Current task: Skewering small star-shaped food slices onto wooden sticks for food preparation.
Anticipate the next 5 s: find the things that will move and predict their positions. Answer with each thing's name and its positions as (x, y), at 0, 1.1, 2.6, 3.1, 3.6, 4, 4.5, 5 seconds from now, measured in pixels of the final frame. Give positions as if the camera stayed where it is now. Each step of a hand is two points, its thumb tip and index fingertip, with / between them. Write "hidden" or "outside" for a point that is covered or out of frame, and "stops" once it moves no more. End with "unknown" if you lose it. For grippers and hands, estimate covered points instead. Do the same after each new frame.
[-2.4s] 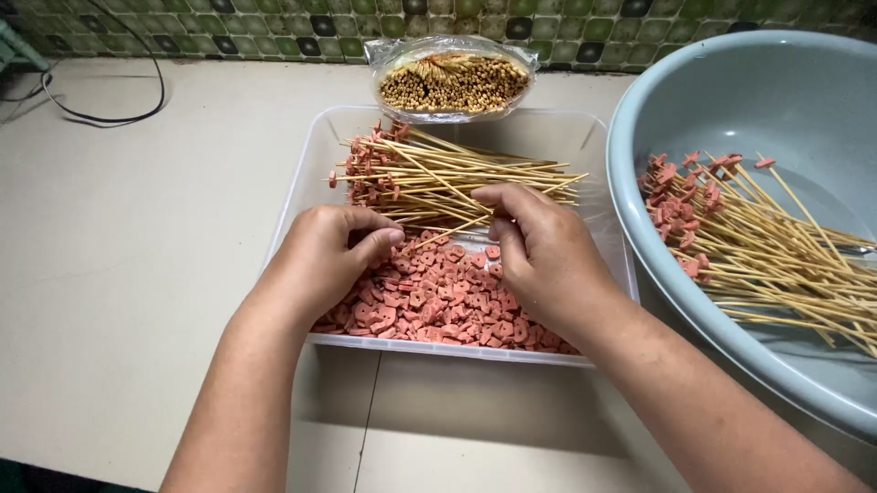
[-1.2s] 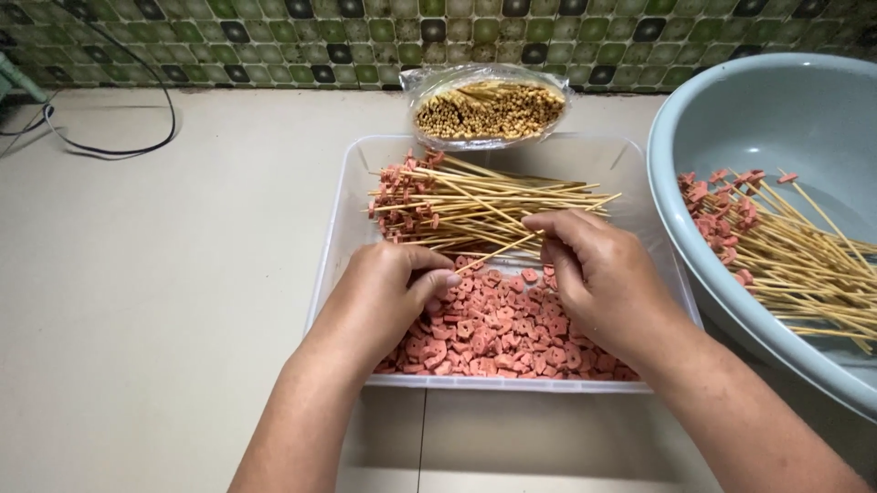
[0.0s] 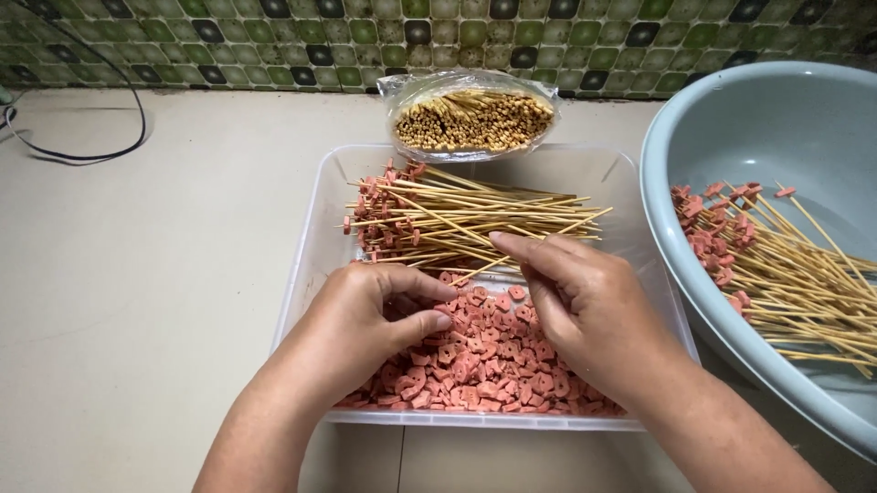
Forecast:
wooden skewer: (451, 226) (461, 240) (472, 244) (475, 248) (498, 178) hidden hidden hidden
pink star-shaped food slice: (447, 308) (387, 200) (410, 207) hidden hidden hidden hidden hidden
left hand: (450, 321)/(459, 301) (384, 204)/(385, 191) (413, 213)/(412, 197) (462, 256)/(462, 231) (433, 183)/(436, 201) (452, 155)/(444, 157) (506, 166)/(500, 195) (584, 357)/(559, 338)
right hand: (532, 274)/(494, 238) (531, 285)/(488, 238) (542, 280)/(499, 241) (533, 278)/(497, 241) (577, 254)/(541, 200) (570, 260)/(532, 211) (559, 242)/(536, 198) (538, 255)/(523, 251)

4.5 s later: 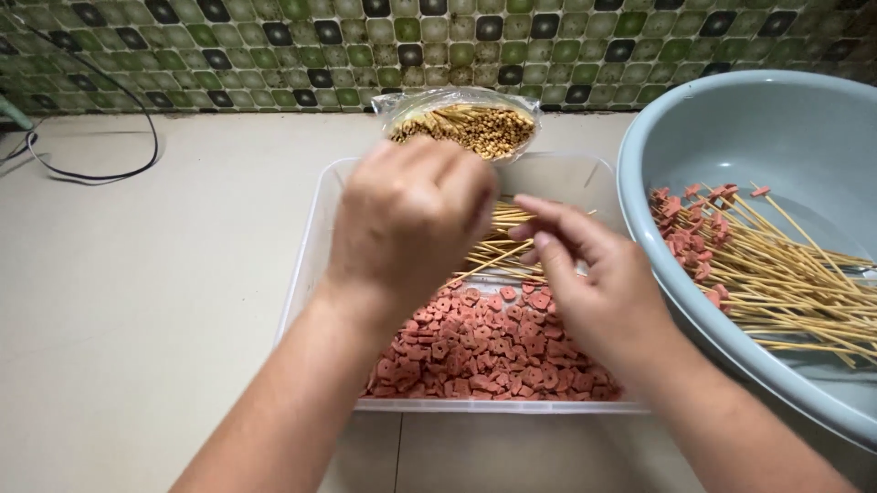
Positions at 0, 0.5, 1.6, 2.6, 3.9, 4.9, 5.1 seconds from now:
wooden skewer: hidden (481, 221) (484, 221) (488, 210) (447, 249) (450, 244) (451, 243)
pink star-shaped food slice: hidden hidden hidden (447, 228) (376, 200) (382, 200) (386, 202)
left hand: (482, 170)/(478, 196) (563, 345)/(540, 329) (496, 333)/(497, 318) (445, 232)/(456, 217) (369, 195)/(363, 187) (375, 193)/(366, 189) (382, 195)/(371, 188)
right hand: (537, 240)/(516, 201) (522, 256)/(509, 253) (529, 252)/(509, 247) (530, 246)/(502, 229) (509, 279)/(469, 250) (511, 275)/(472, 242) (510, 275)/(473, 242)

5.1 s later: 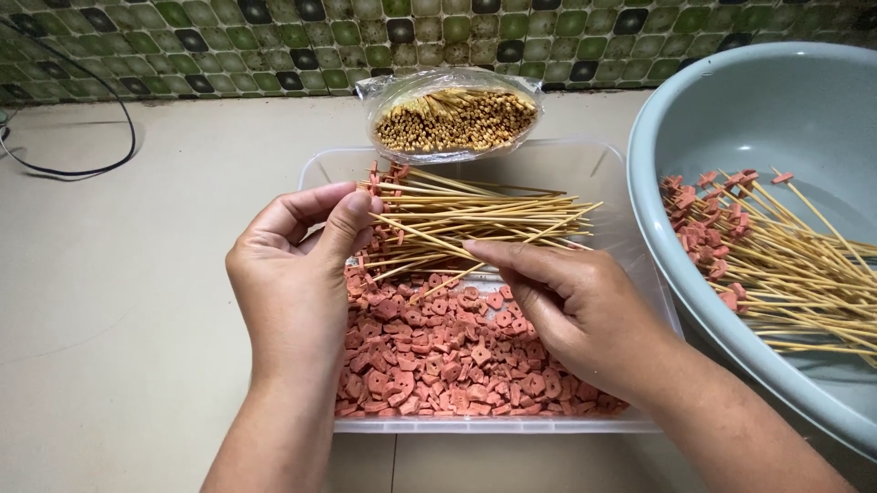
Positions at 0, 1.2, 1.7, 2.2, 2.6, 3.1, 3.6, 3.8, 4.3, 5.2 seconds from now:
wooden skewer: (445, 246) (446, 226) (448, 228) (448, 229) (447, 230) (447, 231) (447, 232) (449, 231) (447, 228) (448, 248)
pink star-shaped food slice: hidden hidden hidden hidden hidden hidden (469, 360) (473, 363) (475, 312) (372, 208)
left hand: (367, 196)/(355, 187) (460, 394)/(446, 375) (457, 368)/(456, 356) (436, 348)/(466, 340) (453, 371)/(477, 349) (447, 352)/(476, 352) (464, 368)/(470, 374) (467, 371)/(475, 365) (488, 327)/(488, 299) (370, 214)/(371, 203)

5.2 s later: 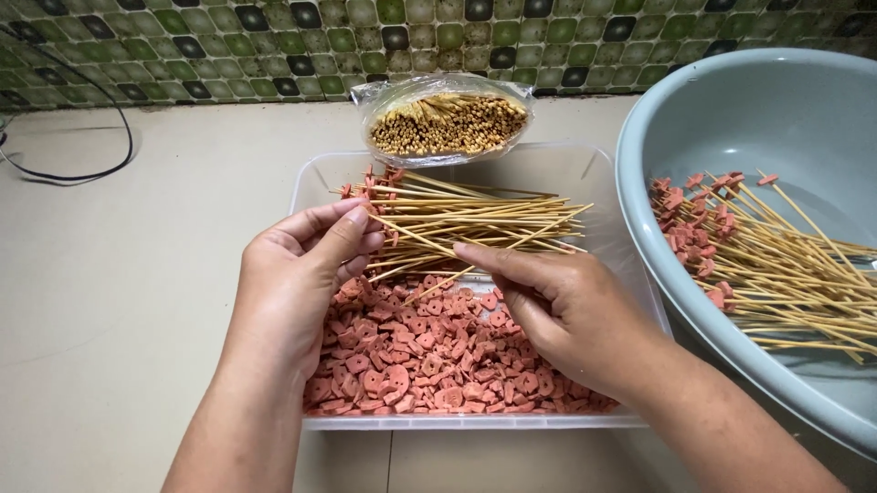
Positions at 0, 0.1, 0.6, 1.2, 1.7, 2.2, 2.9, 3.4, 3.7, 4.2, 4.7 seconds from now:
left hand: (365, 215)/(366, 205) (365, 215)/(367, 206) (380, 225)/(383, 211) (411, 240)/(389, 187) (410, 221)/(413, 211) (427, 211)/(418, 206) (437, 227)/(422, 210) (433, 156)/(425, 159) (408, 122)/(414, 158) (586, 322)/(568, 345) (517, 366)/(538, 365)
right hand: (503, 286)/(455, 248) (503, 287)/(455, 248) (504, 287)/(456, 247) (504, 283)/(463, 245) (517, 262)/(491, 202) (518, 265)/(489, 206) (515, 267)/(482, 224) (519, 270)/(482, 228) (518, 270)/(481, 230) (559, 208)/(523, 198) (526, 249)/(503, 230)

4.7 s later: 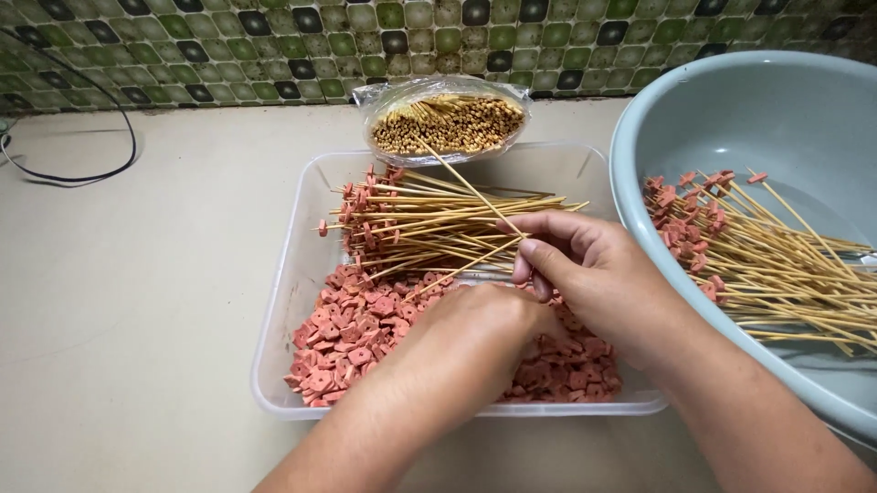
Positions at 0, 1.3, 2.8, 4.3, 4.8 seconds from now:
wooden skewer: (485, 203) (486, 199) (494, 170) stops
left hand: (514, 359)/(535, 357) (511, 359)/(513, 342) (591, 391)/(583, 351) (565, 366)/(576, 363) (587, 377)/(577, 368)
right hand: (523, 245)/(500, 227) (523, 240)/(496, 225) (535, 223)/(509, 211) stops

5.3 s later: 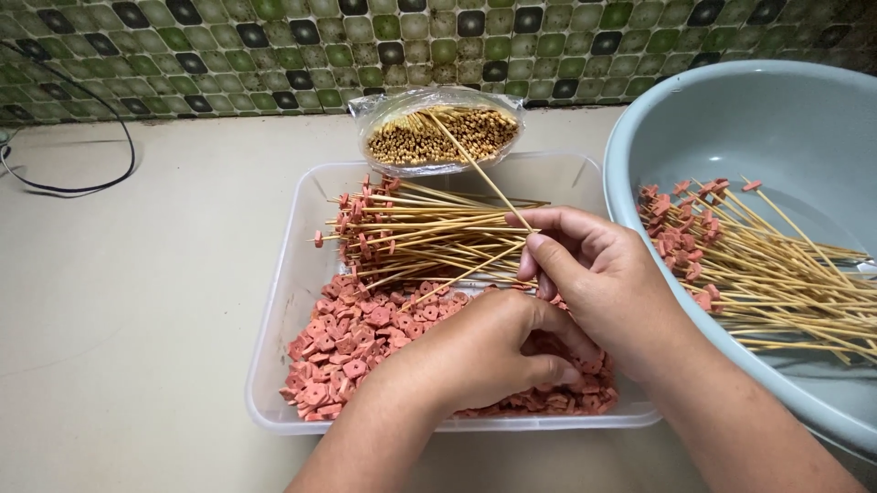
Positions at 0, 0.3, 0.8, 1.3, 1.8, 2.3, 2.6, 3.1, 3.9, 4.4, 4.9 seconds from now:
wooden skewer: (492, 183) (491, 186) (488, 186) (480, 190) (472, 196) (443, 228) (450, 237) (450, 244) stops
pink star-shaped food slice: hidden hidden hidden (490, 314) (501, 348) (391, 203) (377, 202) (382, 206) (371, 206) (371, 207) (380, 203)
left hand: (567, 375)/(590, 370) (579, 388)/(584, 372) (565, 373)/(594, 364) (490, 314)/(499, 310) (504, 353)/(508, 351) (393, 202)/(394, 193) (374, 199)/(378, 184) (383, 208)/(383, 193) (369, 202)/(356, 172) (369, 204)/(352, 175) (379, 196)/(374, 182)
right hand: (532, 236)/(507, 225) (532, 236)/(506, 226) (530, 238)/(505, 225) (526, 241)/(498, 226) (523, 245)/(496, 231) (508, 280)/(463, 232) (511, 283)/(463, 238) stops

